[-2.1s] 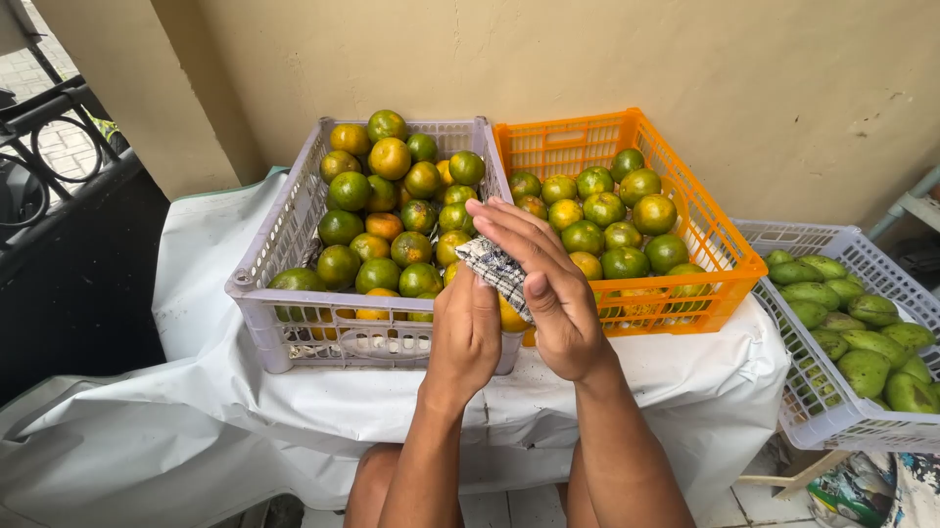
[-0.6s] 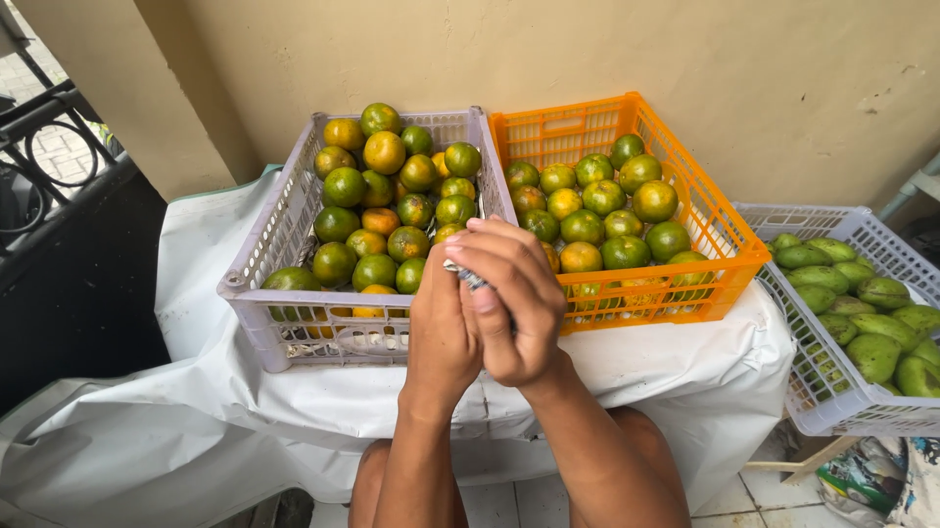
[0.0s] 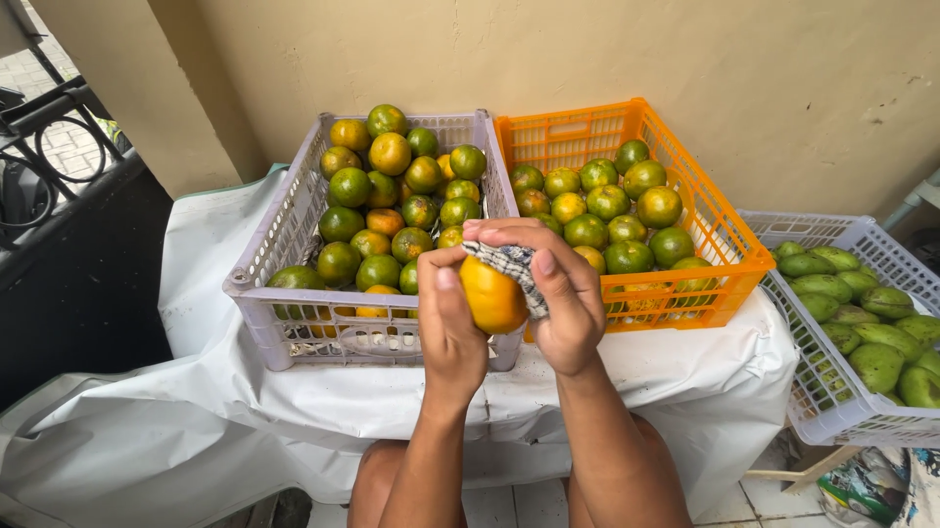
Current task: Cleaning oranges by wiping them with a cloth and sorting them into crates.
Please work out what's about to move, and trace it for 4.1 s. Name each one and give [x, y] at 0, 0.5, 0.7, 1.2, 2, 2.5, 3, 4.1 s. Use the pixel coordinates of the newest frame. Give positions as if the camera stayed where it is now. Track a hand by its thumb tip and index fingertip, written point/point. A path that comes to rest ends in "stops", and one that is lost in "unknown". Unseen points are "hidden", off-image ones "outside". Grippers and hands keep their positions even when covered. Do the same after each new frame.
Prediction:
checkered cloth: [513, 268] [450, 260] [479, 276] [540, 240] [551, 245] [481, 350] [503, 343] [486, 295]
ripe yellow orange: [493, 293] [448, 260] [465, 267] [524, 262] [524, 266] [456, 334] [485, 327] [447, 308]
left hand: [435, 274]/[469, 254] [443, 306]/[445, 262] [461, 270]/[474, 248] [548, 295]/[504, 234] [494, 280]/[506, 226] [435, 299]/[460, 287] [423, 281]/[484, 284] [400, 277]/[447, 253]
right hand: [541, 256]/[480, 240] [452, 323]/[411, 280] [489, 291]/[451, 245] [558, 246]/[521, 207] [568, 264]/[541, 212] [461, 355]/[435, 315] [486, 349]/[468, 304] [462, 309]/[450, 254]

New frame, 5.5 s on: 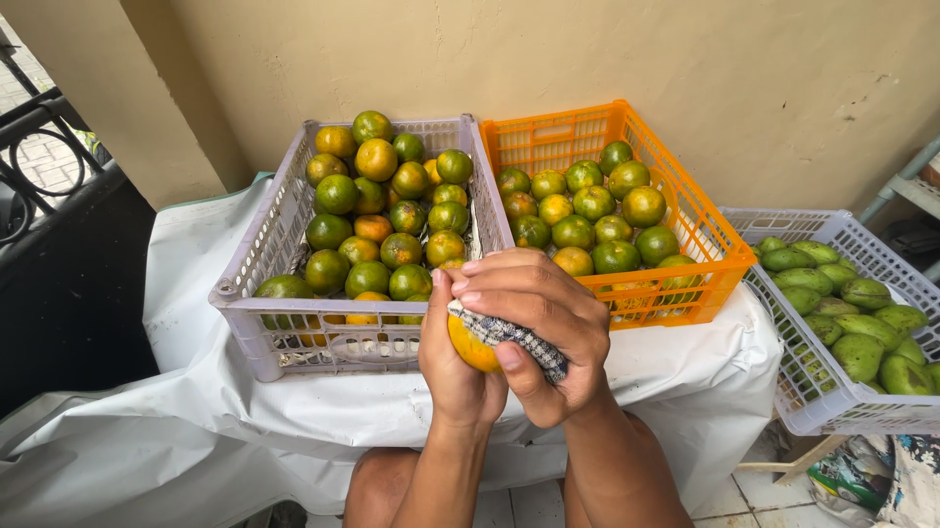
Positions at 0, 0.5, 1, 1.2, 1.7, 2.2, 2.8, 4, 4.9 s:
checkered cloth: [511, 336] [507, 346] [517, 323] [496, 340] [497, 335] [527, 316] [546, 309] [535, 320] [550, 311]
ripe yellow orange: [477, 337] [477, 355] [490, 342] [471, 344] [470, 337] [493, 322] [508, 293] stops
left hand: [432, 283]/[472, 279] [413, 278]/[472, 282] [403, 287]/[464, 293] [383, 292]/[459, 291] [396, 284]/[463, 285] [487, 290]/[510, 259] [510, 308]/[487, 254] [488, 303]/[498, 250] [517, 297]/[510, 240]
right hand: [492, 353]/[464, 306] [488, 372]/[451, 327] [508, 341]/[464, 301] [474, 353]/[452, 311] [488, 347]/[452, 291] [523, 328]/[493, 272] [533, 317]/[526, 259] [515, 330]/[509, 275] [532, 313]/[517, 263]

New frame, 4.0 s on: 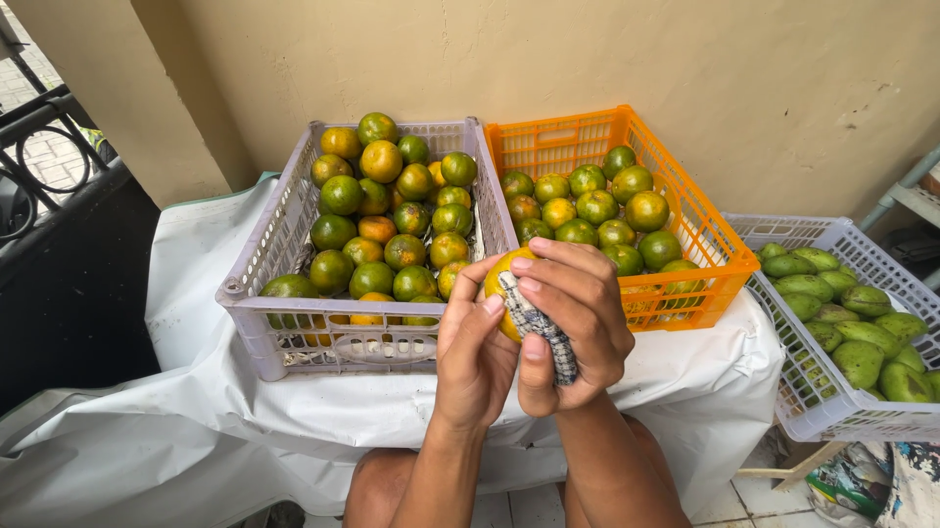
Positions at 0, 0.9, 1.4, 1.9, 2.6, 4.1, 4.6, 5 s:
checkered cloth: [540, 323] [555, 313] [541, 332] [537, 325] [523, 330] [547, 295] [551, 271] [551, 308]
ripe yellow orange: [513, 292] [517, 294] [510, 316] [497, 314] [490, 287] [509, 292] [518, 294] [518, 314]
left hand: [493, 306]/[503, 255] [522, 300]/[515, 245] [473, 287]/[531, 264] [497, 292]/[511, 270] [458, 289]/[492, 261] [521, 305]/[502, 243] [507, 298]/[497, 255] [543, 323]/[519, 257]
right hand: [521, 332]/[515, 278] [537, 316]/[523, 266] [526, 344]/[513, 288] [518, 331]/[506, 274] [502, 335]/[477, 289] [535, 301]/[516, 257] [556, 275]/[521, 244] [552, 321]/[515, 273]

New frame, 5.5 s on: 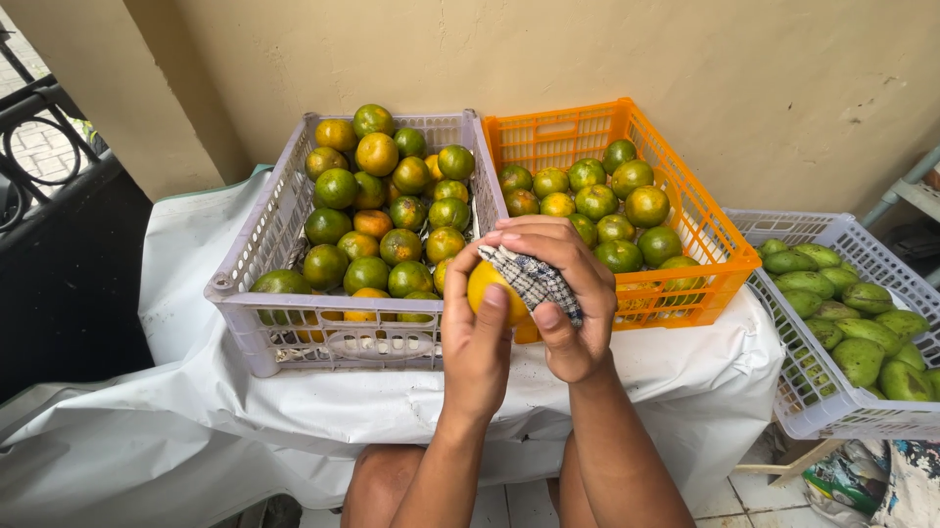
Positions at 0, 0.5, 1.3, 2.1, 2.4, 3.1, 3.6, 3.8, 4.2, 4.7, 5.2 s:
checkered cloth: [533, 280] [544, 257] [662, 260] [585, 306] [640, 277] [700, 267] [711, 266] [735, 259] [741, 266] [590, 257] [595, 247]
ripe yellow orange: [499, 292] [496, 269] [476, 257] [530, 281] [585, 249] [650, 241] [648, 245] [678, 243] [676, 247] [550, 263] [549, 261]
left hand: [490, 286]/[487, 238] [485, 285]/[491, 235] [511, 293]/[449, 236] [530, 323]/[520, 282] [568, 326]/[534, 258] [508, 300]/[488, 256] [506, 305]/[492, 278] [508, 305]/[495, 288] stops
right hand: [542, 312]/[500, 239] [495, 296]/[521, 207] [617, 244]/[640, 193] [509, 339]/[542, 236] [556, 294]/[605, 200] [640, 251]/[656, 218] [651, 257]/[653, 222] [680, 254]/[670, 226] [682, 262]/[666, 229] [554, 281]/[538, 250] [558, 267]/[541, 231]

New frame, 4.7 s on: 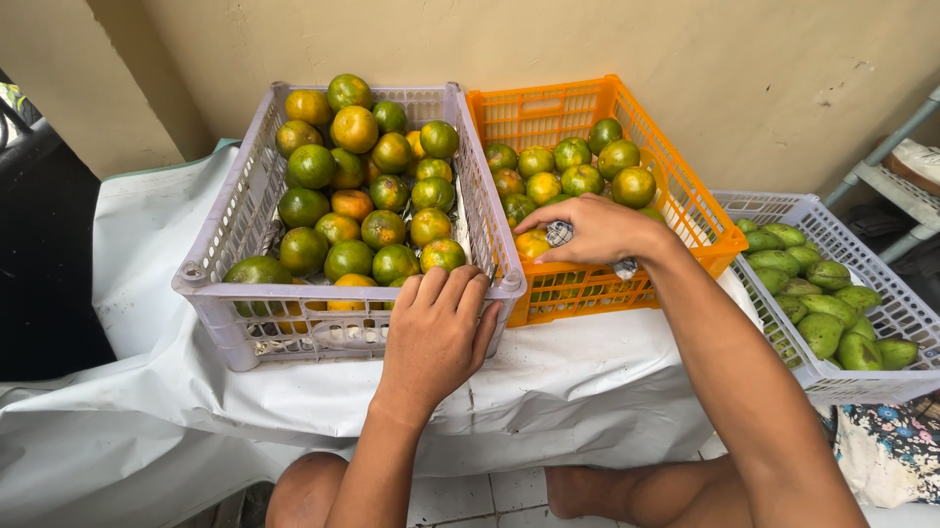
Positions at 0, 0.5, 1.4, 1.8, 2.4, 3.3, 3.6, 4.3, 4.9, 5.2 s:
checkered cloth: [576, 241] [581, 230] hidden hidden hidden [410, 169] [407, 167] [404, 154] [476, 80] [577, 209]
yellow-green orange: [432, 195] [432, 195] [428, 192] [437, 189] [423, 177] [393, 148] [388, 146] [382, 136] [446, 34] [538, 162]
left hand: [500, 296]/[485, 279] [496, 296]/[481, 278] [362, 264]/[350, 265] [364, 259]/[357, 263] [372, 245]/[372, 252] [400, 261]/[398, 253] [401, 264]/[396, 268] stops
right hand: [539, 265]/[522, 233] [544, 251]/[524, 213] [427, 197]/[416, 186] [463, 199]/[426, 179] [433, 194]/[418, 156] [403, 171]/[397, 123] [400, 173]/[392, 119] [394, 162]/[386, 110] [440, 65]/outside [527, 203]/[564, 124]

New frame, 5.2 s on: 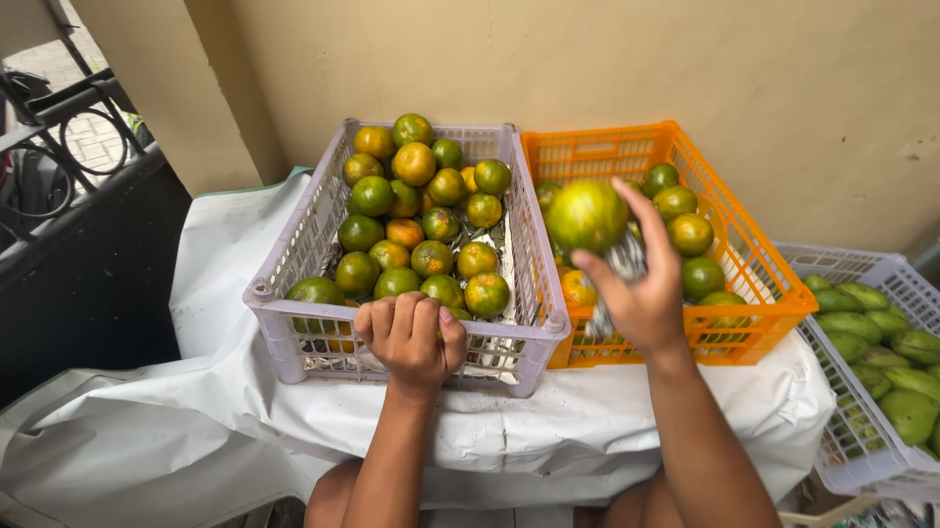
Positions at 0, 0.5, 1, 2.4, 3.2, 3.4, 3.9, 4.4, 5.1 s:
checkered cloth: [623, 267] [591, 324] [582, 355] [599, 392] [596, 390] [598, 389] [596, 384] [597, 392] [569, 409]
yellow-green orange: [586, 219] [545, 293] [532, 328] [509, 349] [514, 352] [515, 352] [517, 355] [519, 354] [501, 343]
left hand: [443, 309]/[441, 308] [459, 297]/[454, 277] [538, 375]/[512, 295] [538, 396]/[496, 307] [542, 400]/[507, 312] [543, 404]/[508, 313] [546, 406]/[518, 319] [547, 405]/[517, 319] [530, 385]/[480, 308]
right hand: [572, 256]/[616, 183] [533, 339]/[569, 258] [528, 371]/[556, 294] [552, 381]/[575, 355] [549, 383]/[565, 358] [549, 383]/[565, 357] [553, 375]/[568, 351] [560, 368]/[574, 355] [535, 395]/[538, 379]

